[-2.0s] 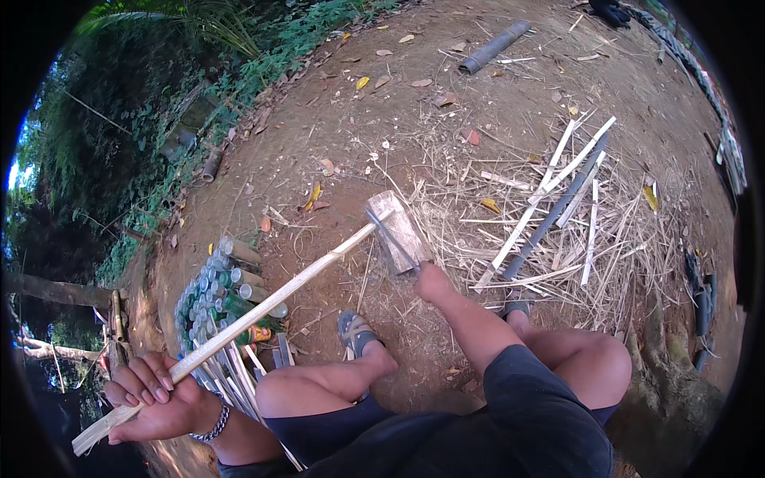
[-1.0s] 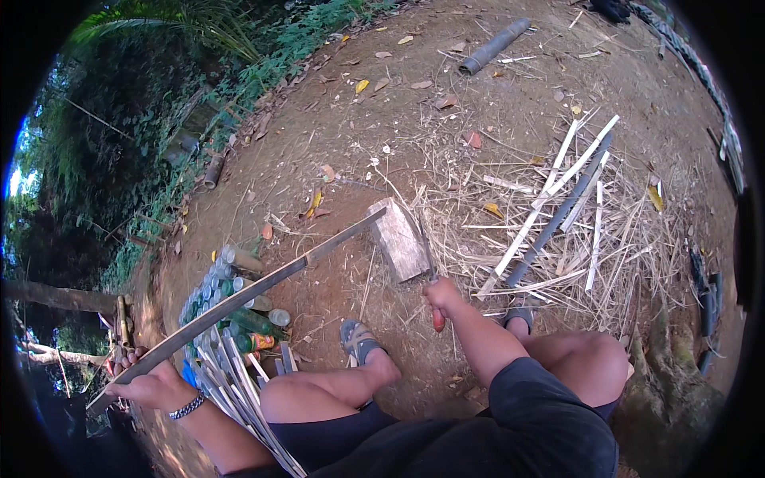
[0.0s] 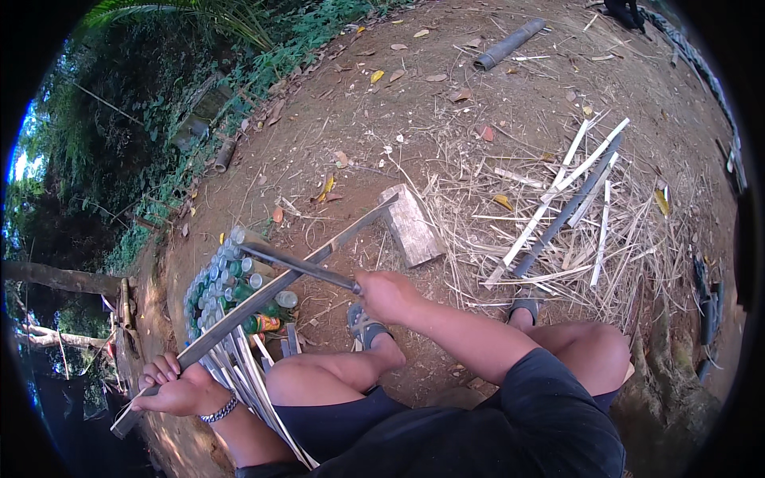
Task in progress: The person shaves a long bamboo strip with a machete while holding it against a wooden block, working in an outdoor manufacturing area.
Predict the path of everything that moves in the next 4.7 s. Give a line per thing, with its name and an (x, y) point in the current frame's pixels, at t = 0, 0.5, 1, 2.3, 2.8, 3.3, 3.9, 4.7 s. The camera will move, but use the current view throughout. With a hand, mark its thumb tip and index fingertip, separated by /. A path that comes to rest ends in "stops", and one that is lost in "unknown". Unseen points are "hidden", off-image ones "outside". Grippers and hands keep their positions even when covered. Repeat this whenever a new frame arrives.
machete with red handle: (320, 274) (354, 243) (444, 226) (556, 181) (657, 235) (682, 245) (651, 220) (639, 209)
long bamboo strip, dark on one side: (263, 295) (280, 280) (264, 277) (293, 382) hidden hidden hidden hidden
bamboo strip with pale inside and dark skin: (546, 204) (546, 204) (546, 204) (546, 204) (546, 204) (546, 204) (554, 193) (558, 184)
left hand: (132, 408)/(151, 380) (121, 408)/(143, 382) (130, 367)/(143, 339) (256, 418)/(266, 416) (395, 291)/(391, 248) (495, 272)/(486, 263) (492, 292)/(485, 290) (482, 239)/(480, 226)
right hand: (371, 295)/(366, 289) (399, 267)/(396, 258) (447, 253)/(450, 253) (543, 214)/(547, 216) (644, 222)/(643, 226) (676, 241)/(675, 241) (635, 230)/(634, 230) (612, 222)/(614, 217)

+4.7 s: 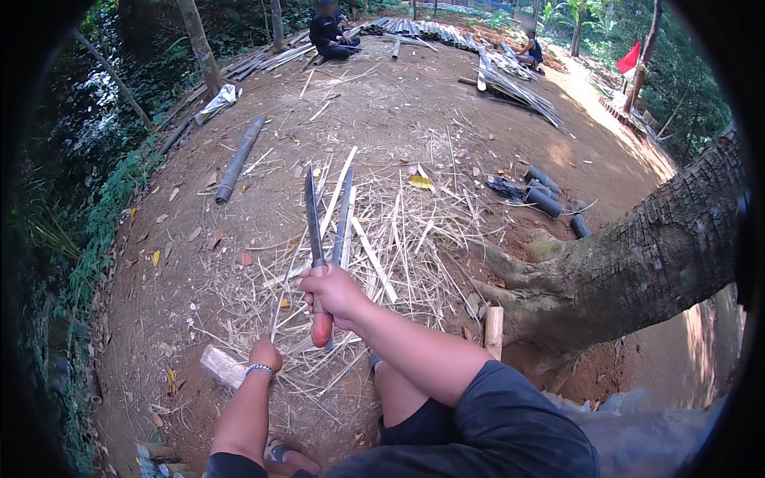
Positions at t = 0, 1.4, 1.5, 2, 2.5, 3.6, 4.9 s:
machete with red handle: (317, 251) (248, 297) (243, 295) (265, 318) (268, 297) (264, 297) (266, 303)
bamboo strip with pale inside and dark skin: (290, 269) (193, 259) (183, 244) (243, 242) (244, 219) (238, 246) (267, 296)
left hand: (271, 351)/(265, 342) (250, 392)/(255, 384) (244, 386)/(249, 381) (260, 382)/(273, 385) (269, 380)/(279, 369) (264, 380)/(270, 368) (262, 385)/(267, 389)
right hand: (297, 284)/(303, 275) (239, 329)/(244, 326) (235, 327)/(240, 321) (249, 332)/(255, 327) (254, 327)/(261, 314) (254, 337)/(259, 327) (256, 335)/(264, 332)

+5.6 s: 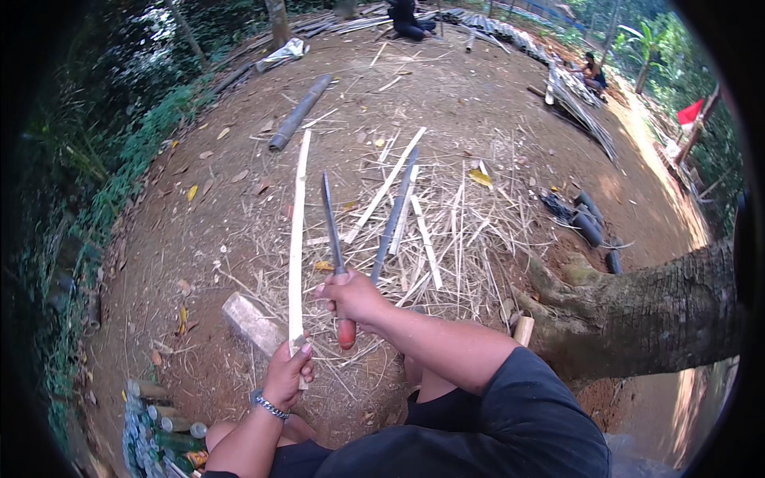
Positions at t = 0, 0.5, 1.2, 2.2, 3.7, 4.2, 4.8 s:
machete with red handle: (336, 253) (336, 262) (305, 299) (283, 352) (291, 337) (282, 349) (325, 285)
bamboo strip with pale inside and dark skin: (296, 251) (279, 279) (273, 316) (277, 324) (286, 317) (293, 318) (203, 383)
left hand: (307, 348)/(309, 337) (283, 356)/(272, 337) (269, 383)/(274, 372) (286, 393)/(294, 383) (295, 396)/(298, 387) (295, 397)/(293, 386) (148, 453)/(149, 448)
right hand: (319, 290)/(328, 286) (325, 294)/(330, 290) (329, 340)/(337, 329) (328, 356)/(325, 351) (333, 349)/(331, 344) (327, 355)/(325, 350) (337, 317)/(341, 312)

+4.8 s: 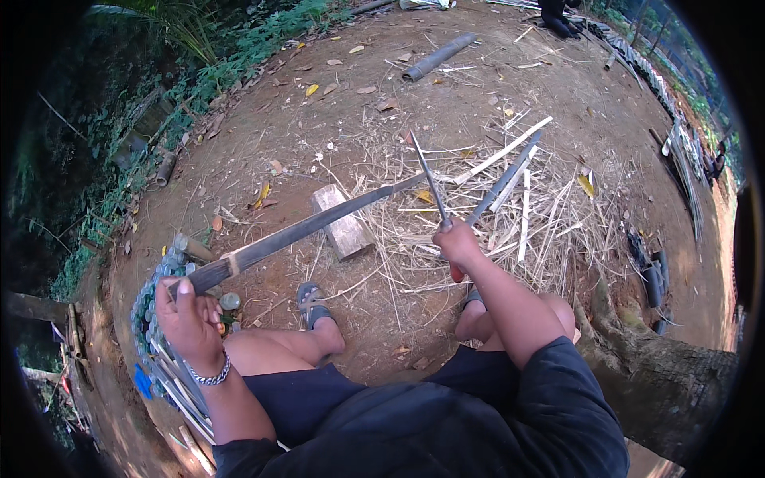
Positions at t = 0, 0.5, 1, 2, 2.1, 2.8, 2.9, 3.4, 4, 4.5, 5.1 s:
machete with red handle: (439, 203) (396, 227) (346, 235) (387, 227) (410, 233) (376, 223) (394, 224) (365, 232) (403, 246) (425, 260) (344, 237)
bamboo strip with pale inside and dark skin: (299, 229) (306, 245) (302, 238) (307, 245) (307, 245) (309, 242) (308, 244) (303, 248) (299, 243) (284, 246) (282, 261)
left hand: (186, 281)/(190, 277) (155, 290)/(157, 263) (104, 313)/(132, 296) (123, 340)/(154, 329) (125, 341)/(155, 330) (124, 347)/(152, 331) (122, 346)/(151, 331) (120, 340)/(150, 326) (119, 330)/(147, 313) (123, 308)/(145, 284) (117, 306)/(146, 297)
right hand: (437, 236)/(441, 235) (403, 259)/(407, 255) (373, 268)/(376, 261) (404, 258)/(406, 254) (415, 255)/(418, 252) (394, 251)/(396, 246) (401, 249)/(403, 244) (391, 259)/(393, 252) (397, 263)/(403, 261) (413, 279)/(417, 278) (361, 281)/(364, 274)

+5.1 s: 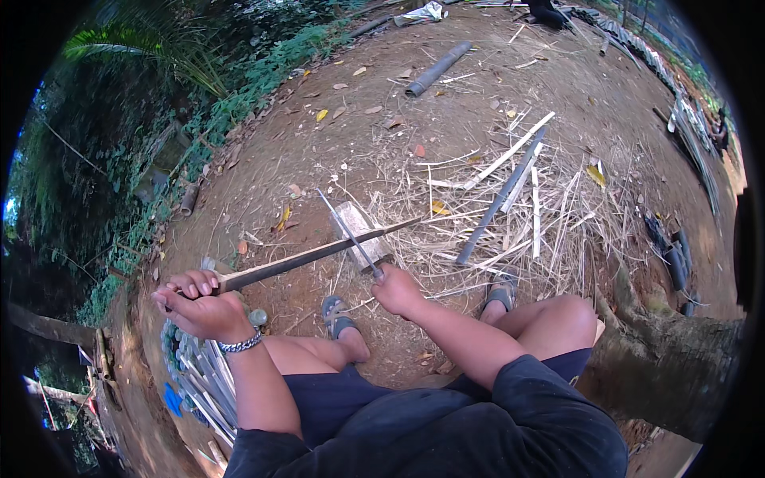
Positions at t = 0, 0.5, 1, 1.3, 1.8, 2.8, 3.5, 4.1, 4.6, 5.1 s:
machete with red handle: (359, 246) (321, 259) (322, 271) (365, 250) (385, 238) (419, 237) (435, 256) (425, 252) (426, 225) (455, 205)
bamboo strip with pale inside and dark skin: (296, 261) (299, 265) (299, 268) (301, 261) (308, 241) (311, 245) (294, 225) (323, 238) (322, 249) (348, 237)
left hand: (153, 296)/(179, 290) (157, 304)/(190, 309) (163, 308)/(197, 315) (158, 305)/(186, 310) (148, 270)/(172, 276) (132, 250)/(150, 258) (140, 255)/(153, 227) (167, 279)/(180, 258) (162, 286)/(182, 282) (165, 263)/(187, 256)
right hand: (377, 285)/(380, 279) (356, 298)/(357, 289) (368, 298)/(369, 288) (392, 288)/(395, 281) (404, 268)/(406, 263) (432, 258)/(435, 258) (424, 280)/(425, 284) (414, 271)/(418, 276) (416, 248)/(424, 252) (437, 233)/(444, 234)

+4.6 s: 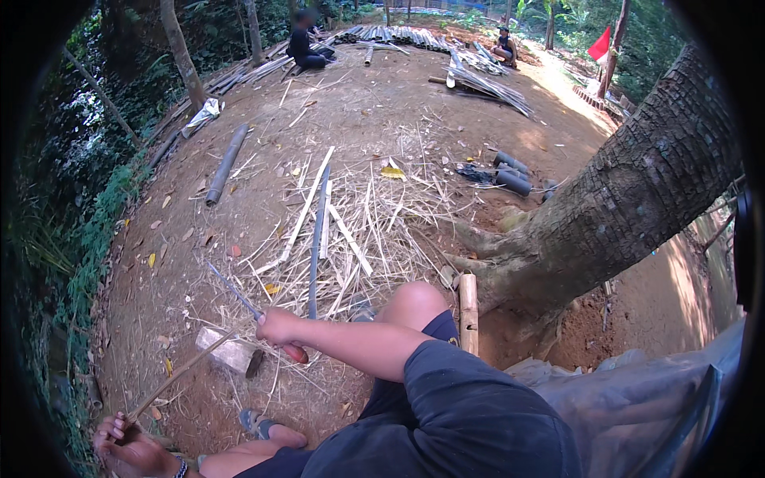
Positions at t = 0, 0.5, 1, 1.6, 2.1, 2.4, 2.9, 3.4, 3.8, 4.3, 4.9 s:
machete with red handle: (253, 311) (258, 284) (258, 273) (259, 287) (257, 287) (264, 279) (272, 234) (272, 191) (272, 197) (269, 203) (274, 205)
bamboo strip with pale inside and dark skin: (182, 370) (193, 352) (194, 341) (195, 357) (180, 362) (187, 360) (192, 347) (192, 352) (190, 357) stops
left hand: (103, 443)/(113, 436) (95, 424)/(105, 414) (79, 410)/(100, 411) (96, 437)/(113, 440) (94, 432)/(107, 435) (95, 434)/(111, 436) (94, 420)/(111, 427) (106, 433)/(124, 437) (110, 436)/(128, 446) (113, 441)/(132, 448) (112, 444)/(128, 451)
right hand: (257, 333)/(267, 332) (257, 312)/(264, 310) (258, 304)/(264, 298) (260, 318)/(267, 314) (258, 320)/(264, 313) (264, 309)/(269, 308) (265, 263)/(268, 259) (260, 201)/(262, 201) (261, 204)/(262, 205) (260, 211)/(265, 212) (264, 213)/(267, 216)

